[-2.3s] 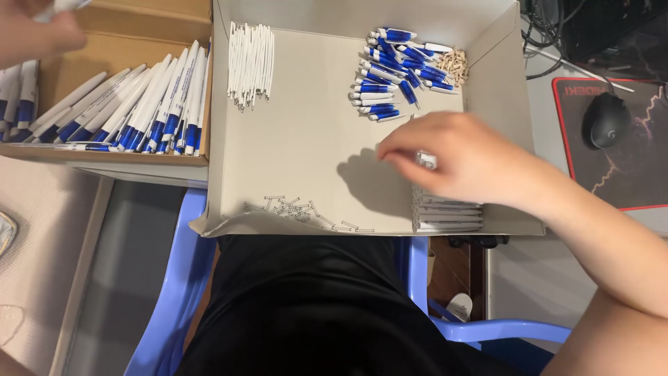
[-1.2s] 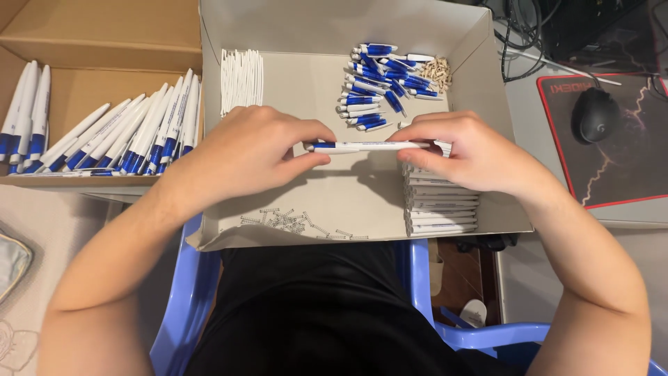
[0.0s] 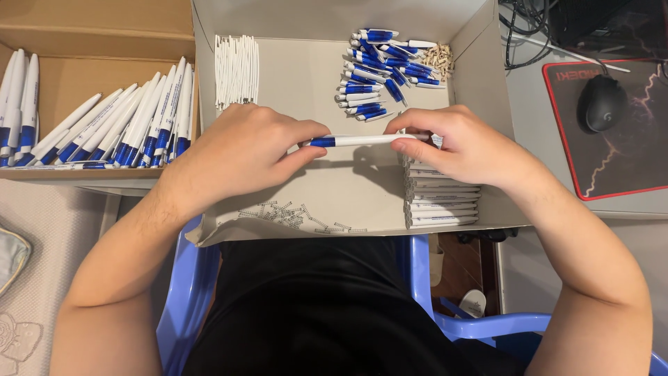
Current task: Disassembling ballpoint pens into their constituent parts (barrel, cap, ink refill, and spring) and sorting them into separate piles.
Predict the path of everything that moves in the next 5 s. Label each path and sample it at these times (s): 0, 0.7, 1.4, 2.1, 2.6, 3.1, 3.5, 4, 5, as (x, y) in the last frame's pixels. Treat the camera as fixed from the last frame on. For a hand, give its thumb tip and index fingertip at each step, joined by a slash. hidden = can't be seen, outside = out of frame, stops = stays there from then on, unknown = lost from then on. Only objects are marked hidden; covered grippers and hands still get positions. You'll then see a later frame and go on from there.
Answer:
white pen barrel: (376, 139) (378, 143) (379, 149) (380, 148) (377, 148) (380, 148) (376, 149) (374, 152) (370, 154)
blue pen cap with white clip: (322, 142) (324, 145) (327, 151) (333, 150) (323, 148) (324, 151) (323, 150) (318, 153) (310, 152)
left hand: (319, 150)/(322, 148) (324, 156)/(331, 146) (326, 163)/(334, 140) (332, 151)/(331, 165) (324, 156)/(332, 151) (323, 155)/(326, 159) (321, 157)/(320, 164) (315, 158)/(309, 165) (307, 155)/(309, 158)
right hand: (395, 145)/(389, 139) (399, 144)/(395, 155) (398, 153)/(408, 164) (399, 153)/(400, 161) (402, 142)/(397, 160) (397, 153)/(398, 148) (401, 150)/(395, 155) (402, 148)/(394, 156) (397, 159)/(392, 152)

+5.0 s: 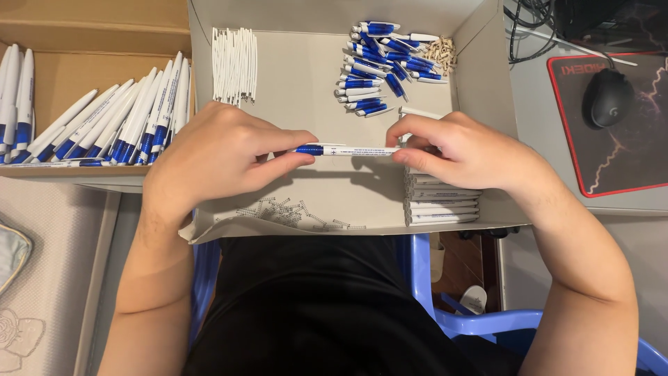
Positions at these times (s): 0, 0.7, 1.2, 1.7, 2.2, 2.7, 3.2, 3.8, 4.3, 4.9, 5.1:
white pen barrel: (371, 151) (372, 144) (371, 150) (370, 148) (370, 151) (370, 150) (370, 151) (372, 150) (372, 152) (378, 143) (380, 139)
blue pen cap with white clip: (310, 149) (307, 148) (309, 151) (310, 150) (311, 151) (310, 152) (312, 151) (312, 152) (313, 150) (317, 139) (307, 130)
left hand: (306, 152)/(309, 156) (304, 151)/(306, 155) (306, 152)/(303, 159) (306, 151)/(300, 161) (306, 154)/(306, 161) (304, 152)/(307, 159) (304, 154)/(310, 156) (304, 154)/(311, 158) (305, 151)/(300, 162) (300, 140)/(295, 158) (298, 136)/(302, 126)
right hand: (398, 156)/(393, 149) (406, 148)/(395, 151) (402, 156)/(405, 149) (403, 149)/(400, 154) (411, 150)/(404, 151) (409, 153)/(398, 146) (405, 158)/(406, 148) (405, 158)/(405, 145) (405, 156)/(401, 152) (407, 153)/(404, 142) (408, 149)/(405, 140)

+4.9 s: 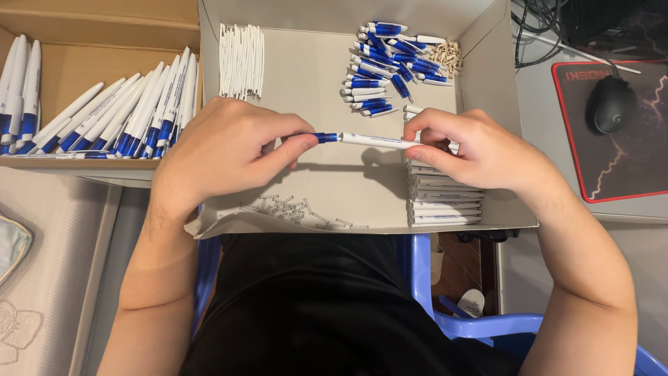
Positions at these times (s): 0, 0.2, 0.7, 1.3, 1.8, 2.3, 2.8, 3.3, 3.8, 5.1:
white pen barrel: (384, 142) (386, 138) (389, 135) (385, 144) (386, 154) (387, 157) (387, 161) (387, 163) (388, 166) (387, 179)
blue pen cap with white clip: (324, 137) (314, 127) (281, 98) (311, 130) (304, 76) (307, 98) (305, 97) (340, 58) hidden (427, 104)
left hand: (308, 137)/(301, 155) (306, 133)/(309, 123) (267, 118)/(282, 114) (300, 129)/(321, 125) (282, 75)/(275, 84) (246, 84)/(262, 97) (255, 78)/(265, 94) (311, 43)/(304, 57) (373, 34)/(360, 38) (328, 97)/(325, 106)
right hand: (412, 153)/(410, 142) (414, 149)/(411, 140) (417, 144)/(410, 137) (414, 148)/(407, 145) (414, 159)/(407, 153) (415, 161)/(408, 155) (415, 165)/(406, 158) (413, 166)/(404, 161) (412, 161)/(404, 158) (414, 178)/(406, 176)

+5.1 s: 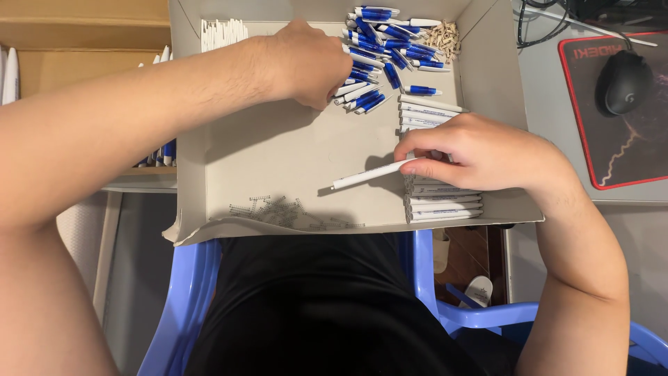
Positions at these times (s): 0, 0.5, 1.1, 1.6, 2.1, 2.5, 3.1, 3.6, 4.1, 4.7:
white pen barrel: (380, 172) (379, 174) (386, 139) (396, 125) (408, 113) (438, 96) (459, 139) (450, 153) (443, 154) hidden
white ink refill: hidden hidden hidden (346, 147) (342, 144) (326, 134) (296, 126) (297, 126) (311, 129) (357, 171)
small metal spring: hidden hidden hidden hidden hidden (356, 124) (327, 120) (328, 119) (342, 122) (392, 167)
left hand: (317, 87)/(315, 98) (419, 26)/(425, 30) (363, 62)/(373, 73) (345, 148)/(354, 144) (334, 149)/(338, 151) (294, 142)/(303, 148) (256, 128)/(266, 135) (258, 129)/(267, 137) (272, 130)/(277, 138) (318, 167)/(315, 169)
right hand: (408, 170)/(401, 169) (407, 172)/(400, 170) (413, 143)/(413, 138) (416, 122)/(415, 113) (431, 108)/(431, 97) (461, 90)/(466, 78) (488, 142)/(477, 132) (482, 155)/(474, 150) (475, 165)/(476, 147) (403, 168)/(408, 171)

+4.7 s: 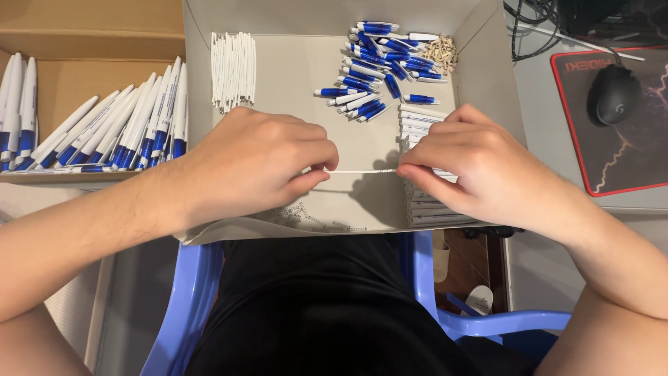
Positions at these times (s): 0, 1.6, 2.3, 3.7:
white ink refill: (360, 171) (250, 74) (245, 81) (234, 66)
small metal spring: (392, 170) (386, 175) (383, 178) (334, 219)
left hand: (322, 170)/(319, 172) (245, 39)/(260, 50) (223, 48)/(236, 70) unknown
right hand: (403, 171)/(408, 174) (398, 177)/(402, 176) (394, 177)/(398, 177) (350, 225)/(351, 225)

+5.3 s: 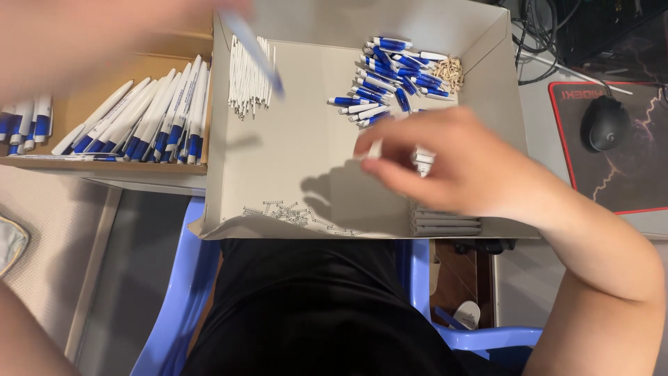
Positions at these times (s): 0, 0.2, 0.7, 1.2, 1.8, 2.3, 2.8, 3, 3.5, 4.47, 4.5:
white and blue ballpoint pen: (250, 50) (332, 125) (414, 122) (388, 152) (386, 162) (384, 164) (383, 168) (383, 168) (381, 171) (374, 164) (373, 164)
left hand: (177, 66)/(154, 55) (355, 87)/(323, 70) (373, 177)/(367, 114) (324, 156)/(330, 148) (323, 170)/(329, 161) (319, 169)/(324, 161) (319, 172)/(321, 166) (321, 175)/(323, 166) (321, 181)/(319, 171) (317, 167)/(290, 182) (317, 168)/(290, 183)
right hand: (368, 168)/(362, 162) (362, 160)/(365, 107) (407, 134)/(402, 123) (427, 168)/(415, 178) (433, 167)/(421, 178) (431, 171)/(416, 183) (431, 171)/(422, 188) (430, 174)/(419, 181) (428, 175)/(427, 189) (411, 164)/(416, 179) (411, 164)/(417, 179)

